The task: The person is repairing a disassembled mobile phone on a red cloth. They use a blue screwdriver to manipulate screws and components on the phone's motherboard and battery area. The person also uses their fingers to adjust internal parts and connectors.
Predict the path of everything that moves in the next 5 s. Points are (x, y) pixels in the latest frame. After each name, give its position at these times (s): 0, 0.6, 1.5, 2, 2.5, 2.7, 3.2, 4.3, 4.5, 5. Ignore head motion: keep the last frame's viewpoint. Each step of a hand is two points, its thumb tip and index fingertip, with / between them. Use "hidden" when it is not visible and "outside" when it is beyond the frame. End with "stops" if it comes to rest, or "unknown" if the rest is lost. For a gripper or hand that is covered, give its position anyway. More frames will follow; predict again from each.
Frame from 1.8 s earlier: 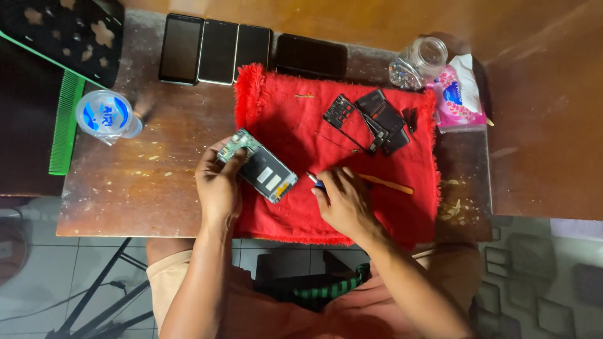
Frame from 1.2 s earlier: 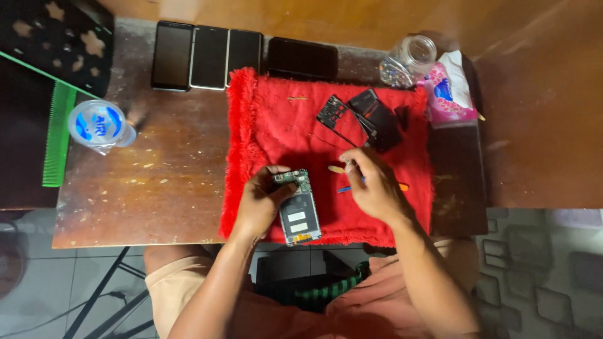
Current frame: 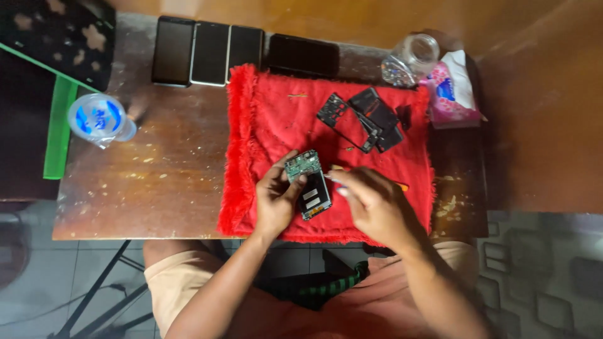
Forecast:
opened phone with green motherboard: (309, 185) (303, 180) (300, 181) (291, 178) (289, 179) (287, 176) (286, 177) (285, 175) (285, 175) (283, 182)
blue screwdriver: (343, 186) (306, 193) (311, 204) (301, 202) (304, 201) (303, 197) (301, 199) (292, 196) (291, 195) (358, 175)
left hand: (306, 176)/(295, 149) (301, 178)/(294, 152) (299, 187)/(292, 160) (292, 184)/(284, 157) (290, 184)/(288, 168) (289, 184)/(282, 159) (286, 184)/(283, 169) (286, 181)/(280, 161) (286, 182)/(278, 156) (287, 174)/(270, 145)
right hand: (345, 188)/(327, 173) (300, 191)/(296, 188) (303, 198)/(298, 200) (296, 197)/(289, 196) (295, 194)/(297, 175) (293, 197)/(295, 174) (292, 191)/(296, 173) (290, 194)/(287, 179) (289, 194)/(280, 183) (352, 172)/(355, 166)

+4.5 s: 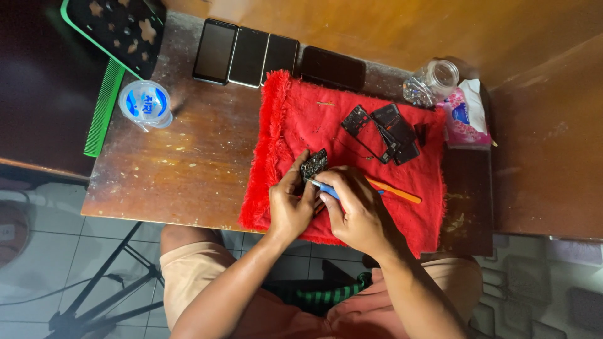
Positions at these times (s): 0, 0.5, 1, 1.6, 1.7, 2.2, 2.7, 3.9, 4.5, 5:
opened phone with green motherboard: (315, 173) (309, 182) (309, 184) (311, 186) (310, 187) (312, 186) (316, 184) (305, 179) stops
blue screwdriver: (327, 189) (384, 179) (422, 184) (417, 189) stops
left hand: (315, 181)/(310, 156) (313, 175)/(300, 146) (309, 175)/(299, 148) (309, 174)/(296, 149) (308, 175)/(295, 149) (309, 174)/(299, 149) (312, 172)/(318, 157) (301, 173)/(294, 150) (297, 173)/(290, 147) (299, 175)/(292, 152)
right hand: (321, 190)/(314, 178) (376, 178)/(380, 172) (414, 184)/(417, 176) (407, 185)/(404, 175) (405, 182)/(403, 173) (360, 155)/(361, 150) (344, 150)/(348, 149) (318, 187)/(315, 188) stops

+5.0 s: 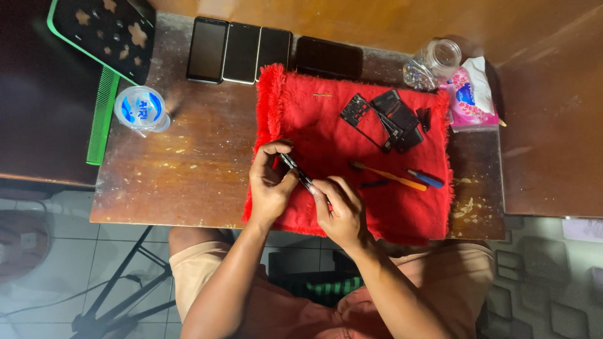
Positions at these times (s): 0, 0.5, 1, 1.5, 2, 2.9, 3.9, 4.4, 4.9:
left hand: (296, 171)/(287, 149) (295, 172)/(289, 149) (294, 172)/(291, 147) (302, 178)/(295, 142) (306, 176)/(297, 143) (312, 173)/(301, 143) (311, 173)/(300, 144) (309, 171)/(301, 146) (309, 173)/(302, 151)
right hand: (313, 185)/(311, 184) (307, 188)/(307, 189) (313, 185)/(312, 187) (313, 181)/(312, 182) (315, 180)/(315, 182) (321, 174)/(318, 179) stops

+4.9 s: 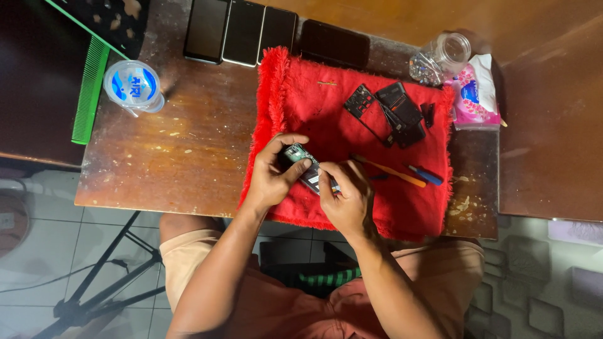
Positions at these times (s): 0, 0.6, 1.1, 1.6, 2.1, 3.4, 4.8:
left hand: (312, 163)/(307, 139) (312, 171)/(308, 147) (307, 179)/(301, 160) (303, 179)/(303, 163) (303, 177)/(302, 163) (306, 179)/(303, 164) (310, 176)/(309, 157)
right hand: (324, 165)/(320, 167) (326, 170)/(324, 168) (319, 179)/(316, 180) (318, 181)/(314, 182) (315, 181)/(312, 183) (316, 180)/(313, 182) (315, 174)/(317, 176)

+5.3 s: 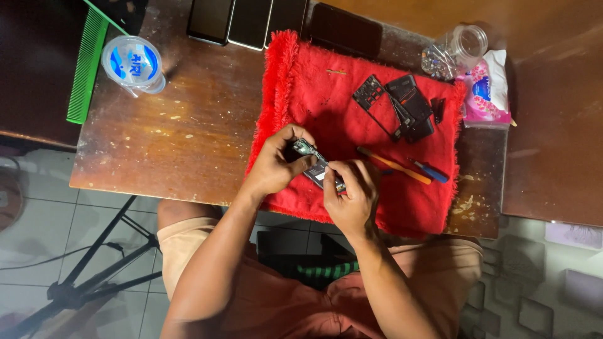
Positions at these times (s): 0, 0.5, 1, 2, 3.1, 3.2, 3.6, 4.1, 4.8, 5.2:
opened phone with green motherboard: (317, 165) (313, 163) (314, 164) (318, 167) (338, 183) (344, 180) (357, 171) (354, 173) (358, 170) (374, 171)
left hand: (317, 162)/(315, 142) (317, 160)/(318, 140) (318, 158)/(318, 139) (320, 157)/(324, 145) (317, 172)/(332, 153) (319, 172)/(336, 164) (331, 162)/(348, 163) (326, 162)/(346, 153) (328, 163)/(346, 151) (340, 168)/(360, 155)
right hand: (331, 163)/(328, 166) (333, 162)/(330, 162) (339, 166)/(326, 159) (347, 177)/(335, 167) (364, 163)/(369, 149) (368, 160)/(375, 146) (381, 147)/(384, 136) (412, 140)/(399, 131) (408, 155)/(415, 148) (425, 152)/(432, 150)

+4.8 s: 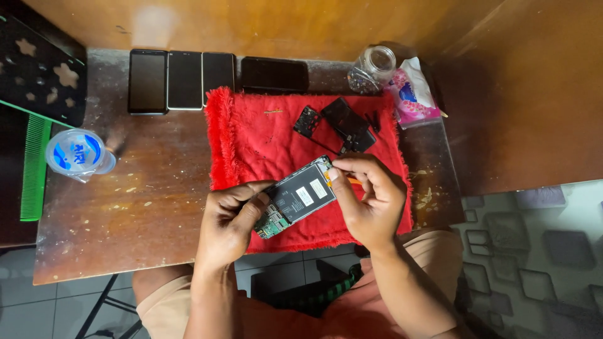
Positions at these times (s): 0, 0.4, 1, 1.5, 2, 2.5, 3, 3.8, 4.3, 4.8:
opened phone with green motherboard: (293, 197) (303, 195) (310, 197) (318, 202) (323, 203) (322, 208) (308, 199) (280, 178) (265, 185) (292, 196)
blue screwdriver: (390, 178) (390, 178) (390, 178) (390, 178) (390, 178) (390, 178) (390, 178) (390, 178) (378, 172) (380, 174)
left hand: (266, 198)/(280, 182) (275, 200)/(290, 183) (282, 203)/(297, 190) (290, 210)/(302, 194) (294, 213)/(305, 197) (297, 224)/(306, 199) (279, 202)/(297, 188) (260, 180)/(255, 163) (246, 176)/(240, 158) (283, 185)/(279, 179)
right hand: (333, 173)/(336, 166) (339, 168)/(342, 166) (347, 167)/(350, 172) (355, 177)/(366, 172) (359, 179)/(354, 162) (341, 177)/(333, 167) (321, 160)/(316, 149) (310, 157)/(312, 150) (361, 168)/(365, 163) (373, 173)/(375, 163)

